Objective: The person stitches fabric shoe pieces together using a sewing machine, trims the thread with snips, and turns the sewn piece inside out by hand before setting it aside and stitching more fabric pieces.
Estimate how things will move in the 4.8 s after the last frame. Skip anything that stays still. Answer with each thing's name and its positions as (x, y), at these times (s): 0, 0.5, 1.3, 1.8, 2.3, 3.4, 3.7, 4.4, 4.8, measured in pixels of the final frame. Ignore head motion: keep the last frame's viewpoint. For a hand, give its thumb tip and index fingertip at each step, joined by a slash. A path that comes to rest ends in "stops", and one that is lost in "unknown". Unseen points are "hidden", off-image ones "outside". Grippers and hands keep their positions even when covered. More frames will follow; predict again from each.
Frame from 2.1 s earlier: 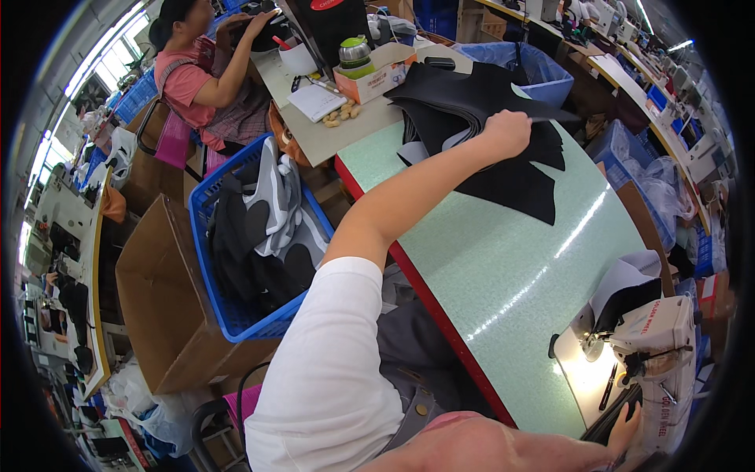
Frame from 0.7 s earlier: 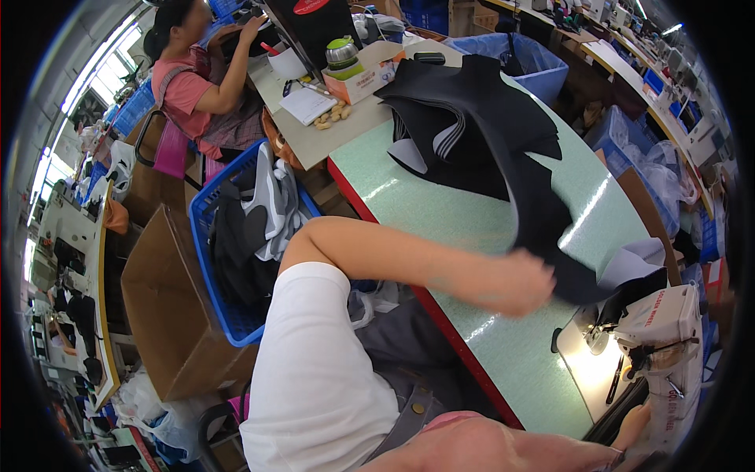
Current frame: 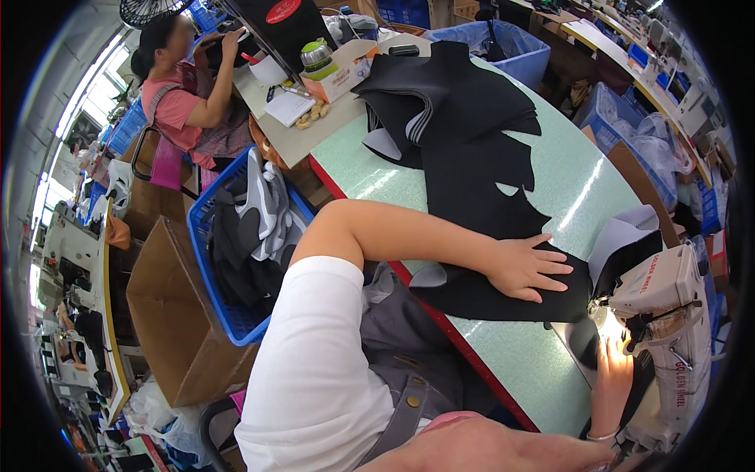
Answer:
large black fabric shoe upper: (495, 227) (479, 240) (457, 326) (457, 329) (455, 339) (480, 344) (483, 340) (484, 337) (490, 331)
black oval fabric sole piece: (635, 375) (626, 377) (625, 382) (625, 385) (627, 382) (618, 376) stops
left hand: (534, 303)/(561, 292) (535, 316)/(562, 296) (544, 334)/(568, 315) (544, 339)/(575, 315) (537, 342)/(572, 315) (533, 349)/(569, 315) (537, 345)/(574, 312) (538, 342)/(575, 307) (513, 349)/(568, 314)
right hand: (603, 367)/(606, 342) (589, 345)/(589, 314) (584, 343)/(586, 322) (585, 342)/(586, 320) (585, 344)/(588, 323) (571, 344)/(584, 322) (573, 343)/(582, 324) (576, 338)/(585, 316) (580, 340)/(586, 338)

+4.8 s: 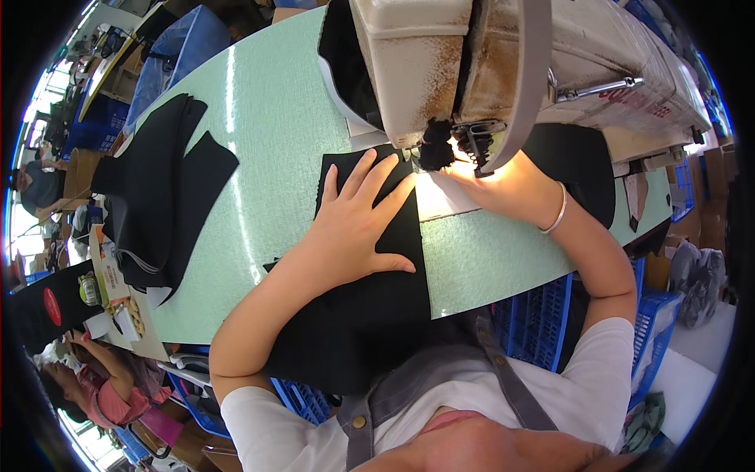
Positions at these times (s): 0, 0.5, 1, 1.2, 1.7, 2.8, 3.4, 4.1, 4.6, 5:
large black fabric shoe upper: (360, 295) (360, 292) (366, 289) (352, 259) (343, 223) (329, 173) (316, 153) (312, 144) stops
black oval fabric sole piece: (549, 153) (539, 218) (497, 251) (485, 247) (474, 240) (449, 201) (438, 175) (434, 166) (427, 157) (432, 153)
left hand: (405, 269)/(409, 180) (412, 260)/(405, 170) (416, 264)/(406, 169) (415, 265)/(406, 167) (409, 266)/(410, 168) (393, 276)/(398, 270) (388, 241)/(392, 240) (384, 213)/(398, 205) (387, 191)/(399, 183) (399, 192)/(402, 187)
right hand: (455, 178)/(457, 170) (459, 176)/(443, 166) (447, 193)/(426, 163) (447, 194)/(428, 162) (442, 194)/(427, 164) (454, 196)/(432, 171) (452, 180)/(435, 159) (453, 177)/(435, 156) (454, 172)/(441, 155) (451, 174)/(435, 163)

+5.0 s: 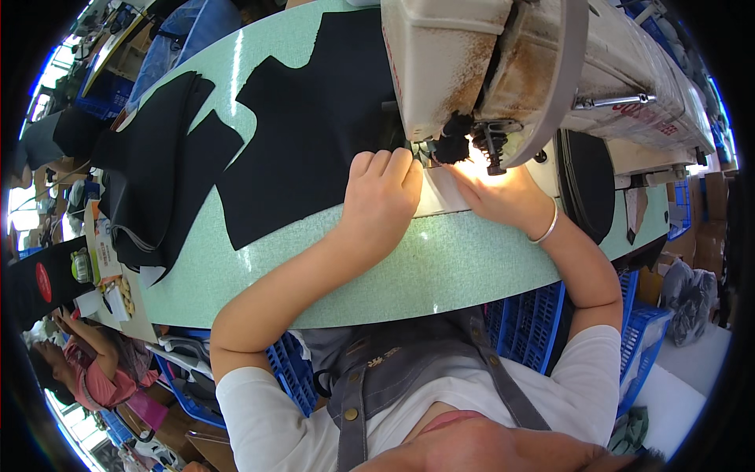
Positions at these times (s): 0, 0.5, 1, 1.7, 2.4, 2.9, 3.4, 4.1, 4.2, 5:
large black fabric shoe upper: (316, 127) (318, 126) (311, 130) (331, 130) (273, 137) (300, 195) stops
black oval fabric sole piece: (441, 149) (441, 148) (442, 146) (443, 151) (437, 146) hidden hidden (364, 48) stops
grey and black sewn fabric bootie: (363, 43) (363, 43) (363, 43) (363, 43) (363, 43) outside outside (189, 87) (202, 126) (211, 145)
black thread snips: (540, 156) (540, 156) (540, 156) (540, 156) (540, 156) hidden hidden hidden (493, 197) (267, 117)
left hand: (406, 185)/(409, 180) (408, 182)/(410, 174) (389, 167)/(396, 155) (399, 187)/(408, 174) (406, 153)/(399, 152) (440, 22)/outside (437, 21)/(424, 17) (290, 70)/(290, 58) (292, 98)/(285, 83) (304, 139)/(293, 119)
right hand: (459, 172)/(443, 159) (458, 180)/(437, 162) (464, 158)/(458, 139) (452, 174)/(438, 157) (459, 169)/(441, 156) (515, 136)/(521, 118) (512, 141)/(517, 134) (518, 146)/(519, 137) (513, 185)/(511, 172) (334, 119)/(321, 96)

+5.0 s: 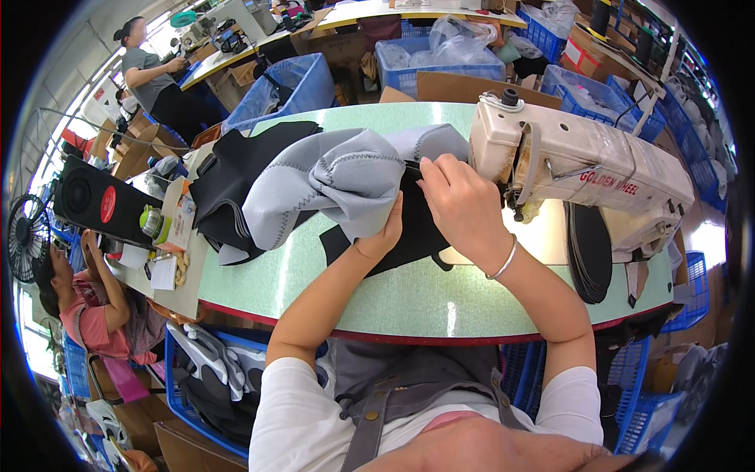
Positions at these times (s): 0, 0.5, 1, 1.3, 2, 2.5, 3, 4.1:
grey and black sewn fabric bootie: (330, 181) (335, 189) (352, 294) (342, 305) (327, 300) (379, 288) (366, 307) (505, 342)
black thread snips: (414, 165) (514, 245) (549, 248) stops
left hand: (400, 198)/(395, 182) (342, 210)/(362, 193) (327, 316)/(353, 298) (313, 323)/(337, 306) (290, 350)/(315, 280) (378, 333)/(387, 311) (416, 272)/(418, 242) (459, 382)/(478, 365)
right hand: (432, 184)/(430, 168) (508, 253)/(514, 238) (441, 277)/(415, 254) (411, 268)/(380, 243) (373, 235)/(372, 226) (427, 322)/(419, 315) (398, 390)/(394, 385) (581, 321)/(582, 307)

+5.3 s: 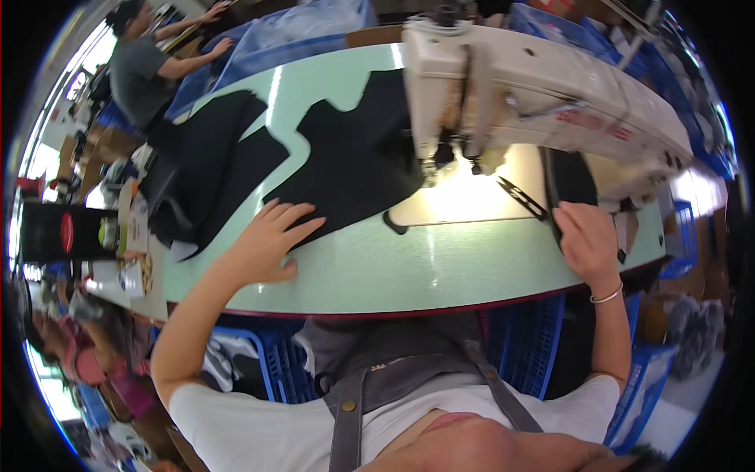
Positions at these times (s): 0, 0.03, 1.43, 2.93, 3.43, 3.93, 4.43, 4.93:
large black fabric shoe upper: (354, 153) (343, 156) (329, 165) (358, 131) (370, 131) (364, 134) (373, 132) (366, 129)
left hand: (285, 268)/(313, 223) (282, 262)/(315, 221) (371, 240)/(375, 228) (397, 199)/(403, 192) (399, 209)/(404, 205) (397, 218)/(414, 198) (410, 216)/(419, 202) (407, 215)/(419, 197)
right hand: (578, 223)/(571, 205) (555, 218)/(545, 199) (487, 169)/(473, 167) (450, 187)/(445, 174) (450, 196)/(444, 186) (451, 199)/(434, 189) (448, 202)/(438, 191) (454, 200)/(442, 185)

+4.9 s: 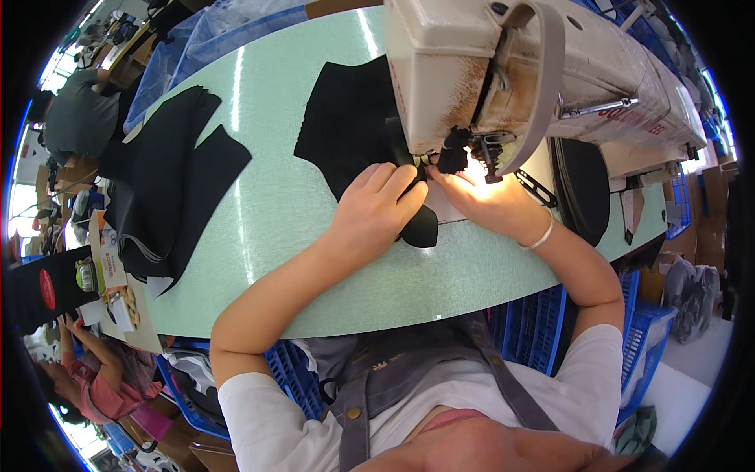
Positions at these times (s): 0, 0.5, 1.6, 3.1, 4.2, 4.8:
large black fabric shoe upper: (354, 127) (369, 139) (374, 151) (375, 137) (375, 144) (375, 130)
black oval fabric sole piece: (448, 160) (463, 159) (448, 180) (450, 170) stops
left hand: (406, 209)/(420, 188) (392, 207)/(405, 195) (405, 225)/(419, 206) (391, 216)/(397, 205) (392, 232)/(418, 203) (401, 210)/(417, 200)
right hand: (460, 187)/(445, 170) (488, 145)/(483, 143) (467, 199)/(448, 186) (473, 191)/(462, 185) (449, 202)/(440, 181) (451, 202)/(445, 185)

